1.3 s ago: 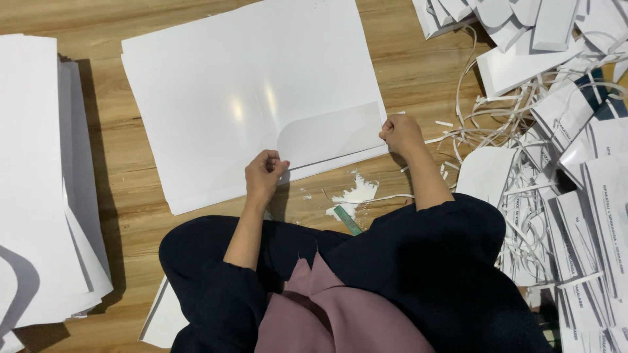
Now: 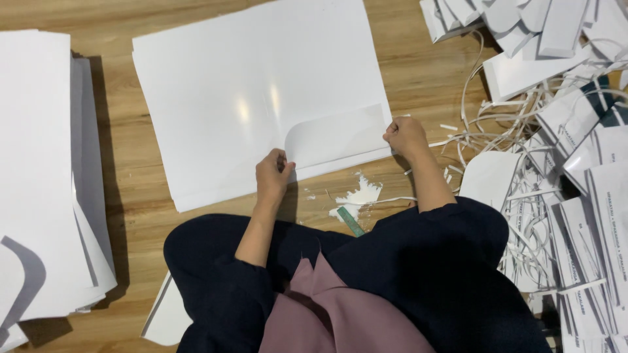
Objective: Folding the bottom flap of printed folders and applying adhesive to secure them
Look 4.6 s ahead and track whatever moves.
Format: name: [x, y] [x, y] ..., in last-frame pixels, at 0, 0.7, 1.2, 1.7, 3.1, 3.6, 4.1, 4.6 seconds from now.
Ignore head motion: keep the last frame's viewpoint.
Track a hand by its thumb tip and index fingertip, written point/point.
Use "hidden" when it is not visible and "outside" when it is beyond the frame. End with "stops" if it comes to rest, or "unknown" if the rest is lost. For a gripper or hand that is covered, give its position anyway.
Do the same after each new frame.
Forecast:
large glossy white folder sheet: [263, 100] [252, 99] stops
white pocket flap with rounded corner: [337, 135] [319, 139] [315, 142] stops
flat green folding tool: [350, 221] [350, 221] [352, 228] [369, 150] [361, 141] [322, 157] [312, 169] [332, 161]
thin white paper strip: [385, 200] [385, 200] [385, 200] [422, 151] [406, 101] [380, 155] [351, 128] [369, 116]
left hand: [292, 165]/[287, 160] [296, 167]/[295, 137] [337, 182]/[350, 156] [335, 178]/[351, 157] [334, 175]/[343, 157] [256, 176]/[271, 162] [257, 176]/[273, 165] [262, 178]/[274, 166]
right hand: [386, 136]/[389, 135] [365, 144]/[370, 144] [342, 208]/[347, 204] [370, 159]/[366, 148] [360, 143]/[364, 134] [320, 168]/[330, 157] [318, 169]/[324, 158] [334, 172]/[342, 167]

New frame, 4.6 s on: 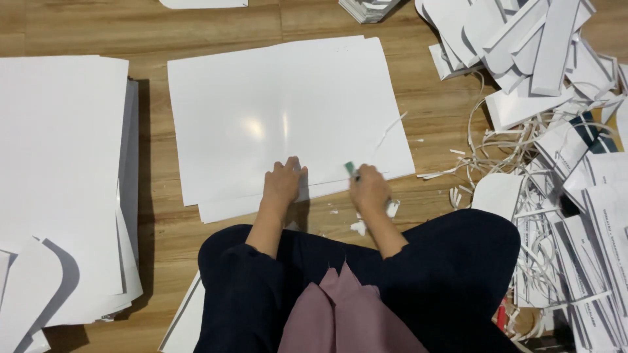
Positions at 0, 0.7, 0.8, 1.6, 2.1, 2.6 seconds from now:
large glossy white folder sheet: [285, 123] [285, 123] [285, 123] [285, 123] [281, 118] [328, 116]
flat green folding tool: [352, 172] [343, 173] [349, 172] [401, 162] [441, 181] hidden
thin white paper strip: [388, 131] [420, 133] [420, 133] [420, 133] [420, 133] hidden
left hand: [288, 185]/[299, 175] [280, 192]/[298, 172] [281, 192]/[297, 172] [280, 188]/[297, 172] [207, 182]/[169, 183] [242, 178]/[234, 176]
right hand: [354, 183]/[361, 177] [338, 185]/[343, 168] [315, 192]/[317, 174] [397, 173]/[403, 159] [372, 163]/[384, 153] [414, 136]/[429, 123]

